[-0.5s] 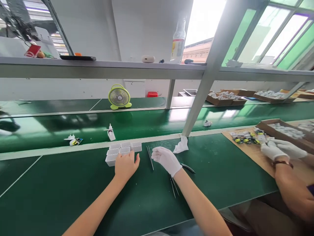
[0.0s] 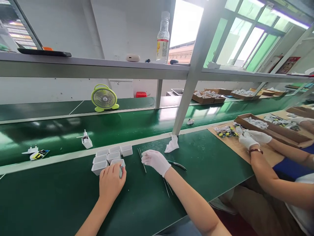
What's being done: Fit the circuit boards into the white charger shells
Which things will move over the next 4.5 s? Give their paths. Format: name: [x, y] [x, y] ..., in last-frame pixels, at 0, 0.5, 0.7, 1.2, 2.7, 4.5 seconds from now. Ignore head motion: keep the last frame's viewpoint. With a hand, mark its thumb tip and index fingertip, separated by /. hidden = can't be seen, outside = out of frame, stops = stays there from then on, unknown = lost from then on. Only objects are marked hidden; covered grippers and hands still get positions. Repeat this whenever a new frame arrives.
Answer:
white charger shell: [118, 172] [122, 172] [129, 172] [134, 182] [134, 176] [126, 221]
circuit board with white plug cap: [190, 122] [190, 122] hidden hidden [137, 154] [160, 210]
left hand: [124, 167]/[121, 167] [130, 178]/[135, 172] [136, 181]/[140, 175] [135, 182]/[138, 173] [136, 182]/[133, 168] [128, 194]/[139, 213]
right hand: [146, 151]/[144, 154] [147, 150]/[145, 153] [146, 148]/[144, 151] [160, 130]/[163, 128] [147, 159]/[152, 153] [154, 230]/[157, 190]

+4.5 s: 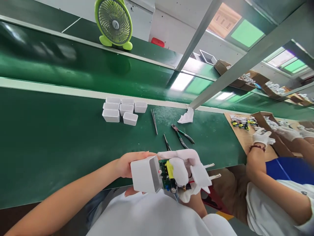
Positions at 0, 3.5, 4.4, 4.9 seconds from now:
white charger shell: [146, 174] hidden [158, 147] [152, 146]
circuit board with white plug cap: [179, 173] [163, 188] [160, 145] [155, 144]
right hand: [179, 191]/[176, 155] [157, 170]/[148, 167] [156, 150]/[159, 141] [156, 151]/[159, 142]

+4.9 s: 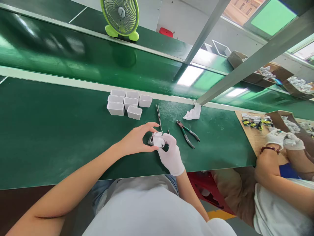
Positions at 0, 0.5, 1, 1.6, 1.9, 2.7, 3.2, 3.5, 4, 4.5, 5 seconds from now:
white charger shell: [155, 140] [160, 149] [157, 146] [153, 150] [177, 149] [158, 143] [165, 152] [154, 155] [149, 157] [149, 161] [148, 163]
circuit board with white plug cap: [158, 139] [168, 155] [164, 151] [161, 145] [166, 135] [172, 148] [157, 153] [152, 144] [146, 146] [147, 151] [148, 153]
pointed metal tweezers: [169, 132] [169, 132] [169, 132] [169, 132] [169, 132] [169, 132] [169, 132] [169, 132] [172, 136] [194, 160] [189, 162]
left hand: [158, 149]/[159, 127] [147, 131]/[149, 117] [150, 135]/[152, 124] [159, 152]/[163, 128] [146, 145]/[154, 125] [144, 146]/[156, 133] [159, 171]/[164, 138] [147, 159]/[161, 139] [136, 160]/[154, 142] [136, 168]/[155, 147] [138, 172]/[157, 147]
right hand: [159, 146]/[163, 137] [163, 155]/[159, 152] [164, 154]/[161, 154] [162, 153]/[163, 148] [179, 147]/[167, 138] [167, 152]/[167, 145] [163, 154]/[164, 143] [172, 150]/[177, 134] [174, 140]/[172, 133] [195, 154]/[202, 157] [188, 158]/[196, 160]

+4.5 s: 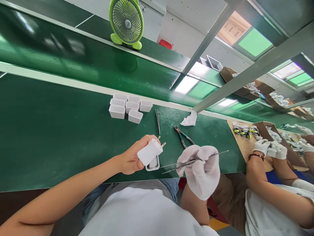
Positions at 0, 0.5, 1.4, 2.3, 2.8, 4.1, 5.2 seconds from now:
white charger shell: [153, 163] [152, 165] [152, 166] [152, 162] [152, 162] [151, 146] [155, 152]
circuit board with white plug cap: [150, 153] [151, 155] [152, 155] [151, 150] [151, 150] [150, 135] [157, 142]
pointed metal tweezers: [194, 162] [187, 163] [182, 163] [179, 157] [179, 157] [167, 145] [167, 145]
left hand: [141, 169]/[157, 150] [143, 172]/[159, 150] [142, 175]/[159, 151] [141, 161]/[159, 150] [141, 161]/[158, 149] [145, 138]/[155, 134] [144, 139]/[154, 132]
right hand: [195, 157]/[201, 159] [189, 160]/[196, 162] [185, 161]/[192, 163] [179, 155]/[186, 157] [179, 155]/[185, 157] [168, 155]/[158, 143] [156, 151]/[159, 145]

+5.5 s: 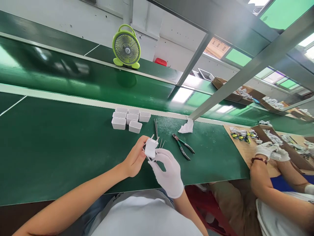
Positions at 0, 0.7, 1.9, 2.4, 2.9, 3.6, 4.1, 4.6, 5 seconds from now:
white charger shell: [149, 153] [153, 158] [168, 162] [212, 110] [194, 89] stops
white charger shell: [135, 127] [135, 127] [135, 127] [135, 127] [135, 127] [136, 127] [138, 127] [139, 129] [141, 130]
circuit board with white plug cap: [151, 147] [154, 153] [166, 150] [220, 100] [200, 77] stops
left hand: [144, 151]/[155, 145] [145, 157]/[156, 147] [144, 149]/[152, 140] [147, 140]/[143, 128] [141, 134]/[141, 126] [137, 131]/[135, 130] [138, 130]/[135, 124] [142, 133]/[136, 131] [143, 134]/[139, 128]
right hand: [153, 159]/[152, 160] [151, 163]/[150, 164] [150, 154]/[146, 150] [167, 109]/[168, 106] [161, 118]/[162, 109] [158, 133]/[156, 123] [155, 135]/[152, 128] [155, 138]/[154, 133] [160, 138]/[155, 129]

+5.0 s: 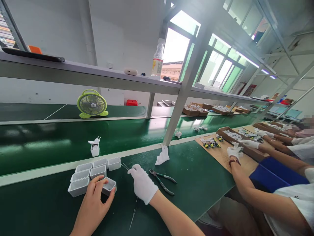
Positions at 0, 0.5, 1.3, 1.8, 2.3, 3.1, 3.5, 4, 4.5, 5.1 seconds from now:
white charger shell: [108, 186] [109, 189] [111, 192] [107, 195] [109, 192] [112, 191] [112, 192] [114, 196] stops
circuit board with white plug cap: [196, 129] [196, 129] [196, 129] [196, 129] [196, 129] hidden hidden hidden [154, 135] [139, 156]
long metal tweezers: [127, 169] [127, 171] [126, 171] [127, 171] [127, 170] [128, 171] [128, 176] stops
left hand: [114, 189]/[109, 182] [113, 189]/[111, 180] [115, 194]/[112, 179] [118, 195]/[113, 179] [112, 194]/[111, 178] [116, 194]/[113, 179] [117, 194]/[114, 180] [120, 198]/[118, 182] stops
right hand: [138, 184]/[129, 175] [142, 185]/[130, 177] [142, 182]/[130, 176] [142, 183]/[130, 176] [141, 183]/[130, 177] [132, 183]/[129, 177] [134, 169]/[134, 157] [154, 138]/[156, 136] [155, 135]/[156, 132] [146, 150]/[144, 149]

